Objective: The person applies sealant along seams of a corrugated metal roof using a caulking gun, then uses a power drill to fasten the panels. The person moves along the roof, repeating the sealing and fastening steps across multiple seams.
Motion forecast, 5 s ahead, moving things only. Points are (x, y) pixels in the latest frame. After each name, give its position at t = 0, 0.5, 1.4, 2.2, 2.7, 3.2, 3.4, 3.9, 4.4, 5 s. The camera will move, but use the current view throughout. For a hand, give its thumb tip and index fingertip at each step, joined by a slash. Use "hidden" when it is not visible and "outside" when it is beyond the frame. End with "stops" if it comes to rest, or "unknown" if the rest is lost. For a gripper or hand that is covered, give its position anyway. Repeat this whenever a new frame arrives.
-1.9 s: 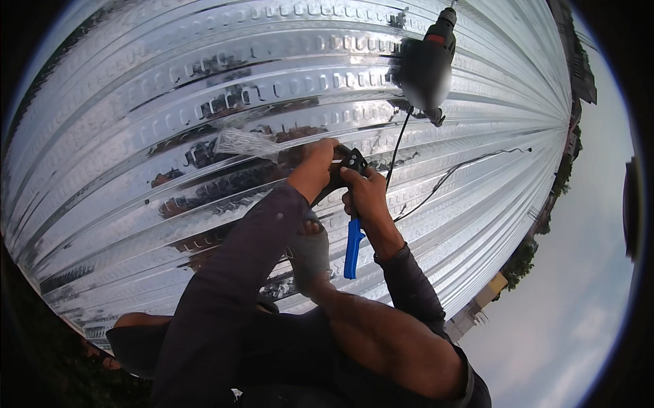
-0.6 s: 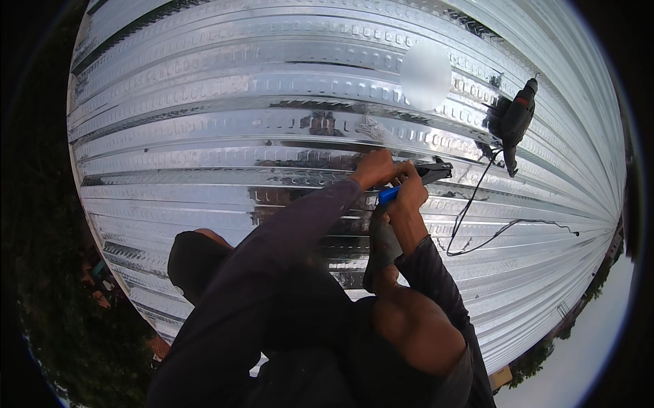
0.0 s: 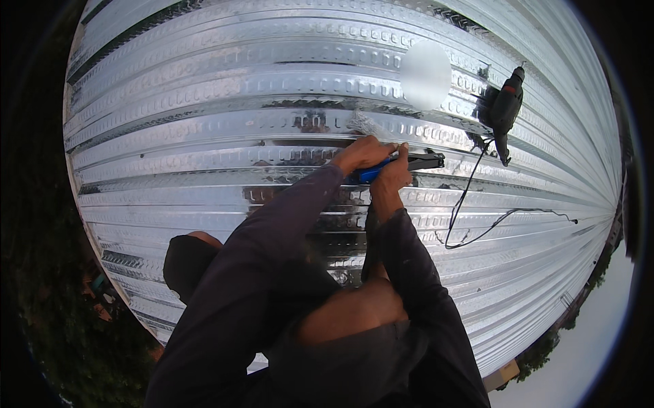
left hand: (396, 148)/(383, 154) (387, 149)/(377, 148) (395, 151)/(382, 166) (384, 165)/(368, 172) (382, 171)/(369, 174) (383, 168)/(370, 173) (382, 167)/(369, 173) (382, 158)/(372, 178) (382, 165)/(366, 171) (386, 160)/(379, 179)
right hand: (408, 142)/(389, 154) (382, 140)/(377, 154) (401, 147)/(391, 154) (404, 154)/(401, 172) (422, 168)/(417, 171) (420, 162)/(419, 165) (408, 154)/(406, 165) (392, 144)/(390, 158) (419, 161)/(420, 164) (395, 147)/(389, 158)

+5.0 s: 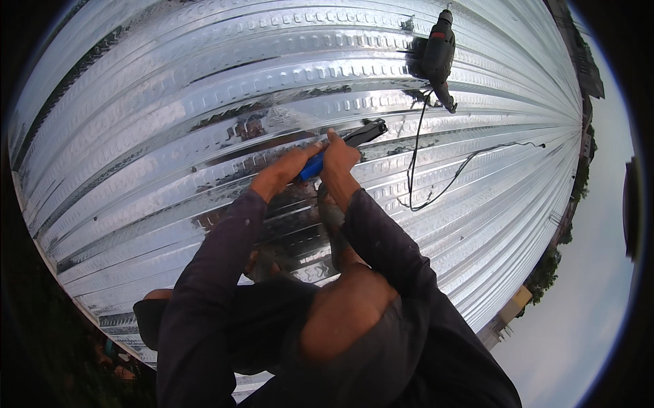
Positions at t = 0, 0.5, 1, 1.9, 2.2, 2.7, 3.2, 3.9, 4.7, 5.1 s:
black rivet gun with blue handles: (359, 137) (384, 143) (419, 139) (421, 106) (403, 147) (389, 144) (394, 160) (387, 149) (378, 147) (369, 138)
left hand: (320, 146)/(319, 166) (343, 174)/(331, 179) (361, 189)/(352, 180) (337, 106)/(340, 109) (366, 132)/(374, 135) (361, 129)/(371, 130) (350, 131)/(360, 136) (371, 146)/(379, 156) (364, 144)/(371, 156) (348, 151)/(328, 160)
right hand: (329, 129)/(327, 140) (390, 149)/(389, 153) (419, 184)/(416, 186) (439, 175)/(435, 153) (436, 180)/(430, 160) (427, 172)/(419, 150) (436, 194)/(428, 168) (404, 175)/(396, 182) (388, 172)/(385, 184) (375, 143)/(368, 153)

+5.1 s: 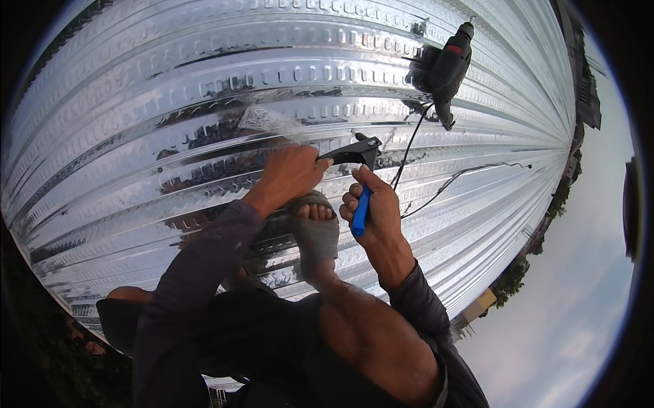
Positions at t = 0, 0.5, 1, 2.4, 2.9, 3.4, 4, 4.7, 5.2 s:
black rivet gun with blue handles: (357, 155) (344, 153) (338, 148) (366, 162) (349, 154) (349, 140) (402, 166) (38, 90) (69, 203)
clear plastic bag of rivets: (270, 121) (270, 121) (270, 121) (270, 121) (270, 121) (270, 121) (270, 121) (287, 119) (263, 125)
left hand: (331, 165)/(308, 169) (307, 149)/(294, 169) (294, 148)/(291, 158) (331, 175)/(314, 171) (321, 161)/(307, 165) (322, 146)/(320, 157) (352, 186)/(348, 215) (50, 81)/(84, 104) (63, 186)/(81, 211)
right hand: (363, 165)/(354, 175) (329, 142)/(319, 153) (310, 130)/(311, 147) (377, 169)/(373, 178) (354, 145)/(357, 159) (306, 137)/(314, 148) (406, 200)/(399, 200) (321, 98)/(320, 92) (278, 111)/(282, 109)

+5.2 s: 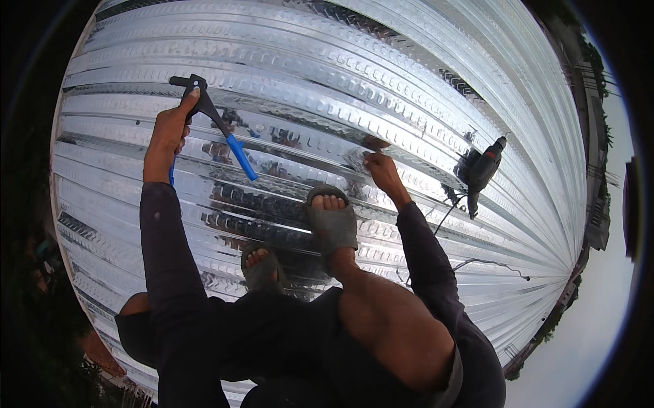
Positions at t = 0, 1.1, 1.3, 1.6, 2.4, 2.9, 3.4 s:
black rivet gun with blue handles: (200, 103) (218, 181) stops
clear plastic bag of rivets: (357, 162) (335, 135) (328, 136) (333, 139) (327, 134) stops
left hand: (196, 90)/(185, 124) (328, 121)/(330, 123) (328, 116)/(328, 120) (317, 123)/(323, 127) (347, 174)/(356, 166) (331, 144)/(341, 137) (327, 163)/(336, 157)
right hand: (365, 159)/(365, 160) (355, 133)/(349, 130) (345, 132)/(340, 130) (342, 138)/(339, 137) (407, 172)/(417, 159) (457, 194)/(481, 183) (477, 192)/(496, 177)

